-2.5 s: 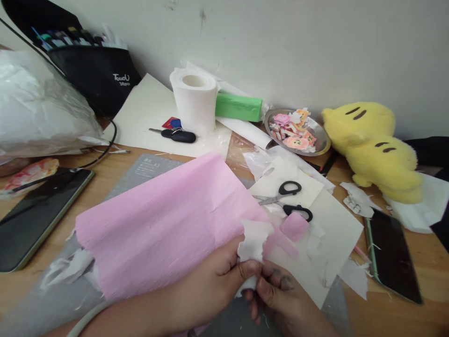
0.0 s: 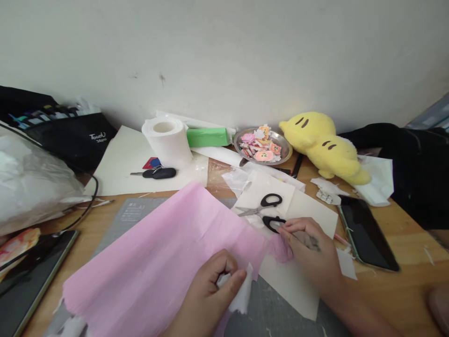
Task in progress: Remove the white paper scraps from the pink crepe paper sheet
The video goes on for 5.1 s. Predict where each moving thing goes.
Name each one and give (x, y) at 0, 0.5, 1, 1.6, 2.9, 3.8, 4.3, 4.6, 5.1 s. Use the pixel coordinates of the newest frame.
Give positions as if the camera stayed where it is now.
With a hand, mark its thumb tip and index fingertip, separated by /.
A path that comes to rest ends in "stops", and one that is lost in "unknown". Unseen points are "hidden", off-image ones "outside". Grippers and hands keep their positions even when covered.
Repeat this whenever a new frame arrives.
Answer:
white tissue paper piece: (240, 290) (234, 284) (225, 325) outside hidden hidden hidden hidden hidden
small folded pink paper piece: (281, 248) (279, 246) (277, 254) (240, 277) (239, 291) (235, 275) (235, 274) (257, 244) (241, 246)
left hand: (245, 266)/(231, 285) (241, 263)/(236, 272) unknown
right hand: (282, 229)/(285, 235) (281, 233)/(282, 241) (275, 251)/(278, 258) (258, 265)/(262, 268) (247, 311)/(237, 313) (245, 285)/(240, 274) (243, 285)/(239, 276) (270, 254)/(267, 238) (252, 279)/(245, 273)

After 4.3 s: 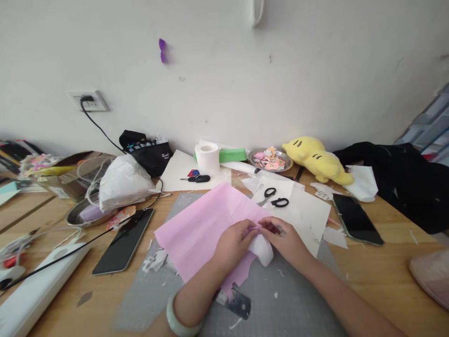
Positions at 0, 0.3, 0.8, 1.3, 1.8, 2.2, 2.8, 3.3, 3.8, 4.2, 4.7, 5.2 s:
white tissue paper piece: (261, 249) (261, 249) (251, 241) (262, 235) (258, 233) (246, 223) (244, 201) (240, 202) (242, 205) (246, 207) (250, 217) (251, 221)
black-handled scissors: (269, 200) (269, 200) (269, 200) (269, 200) (270, 198) (287, 180) (297, 170) (263, 235) (276, 247) (274, 241) (268, 249) (270, 258)
small folded pink paper piece: (255, 227) (268, 214) (257, 213) stops
left hand: (256, 230)/(259, 232) (245, 216)/(246, 218) (250, 231)/(244, 221) (258, 245)/(263, 236) (254, 225)/(260, 225) (256, 228)/(255, 225) (249, 218)/(247, 216) (248, 223)/(248, 216) (249, 225)/(247, 224) (254, 233)/(256, 222) (260, 245)/(263, 228) (261, 245)/(266, 235)
right hand: (260, 226)/(257, 227) (276, 213)/(275, 208) (265, 225)/(261, 224) (282, 201)/(280, 198) (271, 201)/(271, 197) (289, 185)/(293, 174) (297, 179)/(300, 165) (278, 235)/(271, 268) (289, 247)/(294, 274) (283, 238)/(289, 258) (281, 248)/(292, 268) (280, 262)/(295, 274)

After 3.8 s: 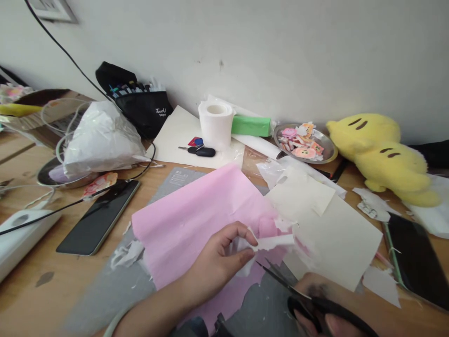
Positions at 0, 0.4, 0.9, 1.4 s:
white tissue paper piece: (256, 249) (261, 249) (266, 269) (265, 278)
black-handled scissors: (290, 289) (290, 286) (278, 295) (279, 308)
left hand: (257, 252)/(254, 249) (263, 269)/(270, 253) (270, 301)/(281, 274) (273, 316)/(284, 289)
right hand: (321, 322)/outside (316, 314)/(307, 313) (311, 335)/outside outside

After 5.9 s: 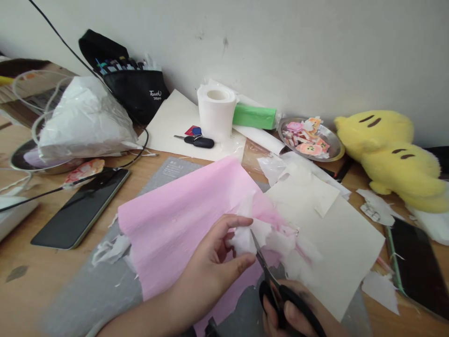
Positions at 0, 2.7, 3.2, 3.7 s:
left hand: (256, 259)/(253, 228) (250, 265)/(253, 215) (252, 277)/(252, 220) (255, 272)/(249, 214)

